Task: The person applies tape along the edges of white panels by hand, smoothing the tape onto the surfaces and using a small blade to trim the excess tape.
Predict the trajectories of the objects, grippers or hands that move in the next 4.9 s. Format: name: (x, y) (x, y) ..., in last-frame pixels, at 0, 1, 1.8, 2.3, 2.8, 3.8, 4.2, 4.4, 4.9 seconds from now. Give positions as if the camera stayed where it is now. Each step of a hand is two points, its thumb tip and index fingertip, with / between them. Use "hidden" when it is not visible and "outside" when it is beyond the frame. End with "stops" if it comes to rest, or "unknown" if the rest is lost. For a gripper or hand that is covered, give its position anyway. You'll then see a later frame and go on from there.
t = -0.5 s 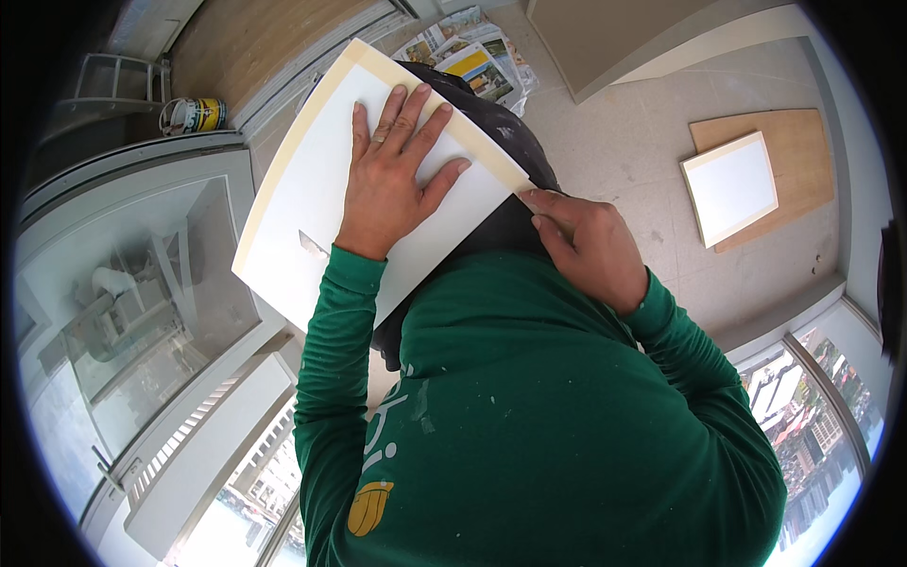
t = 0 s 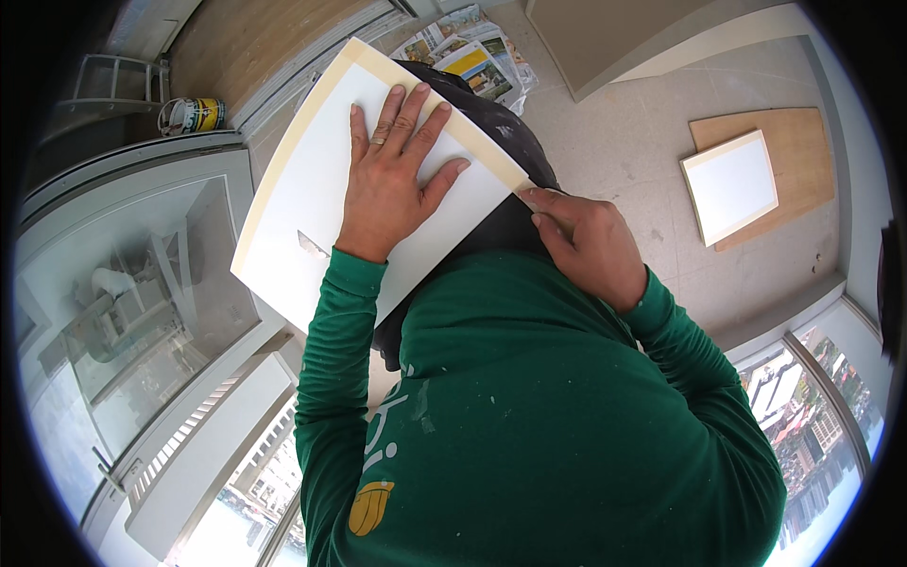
left hand: (458, 161)/(448, 106) (459, 160)/(454, 111) (491, 215)/(482, 131) (491, 211)/(491, 145) (491, 209)/(497, 148) (495, 209)/(512, 163) stops

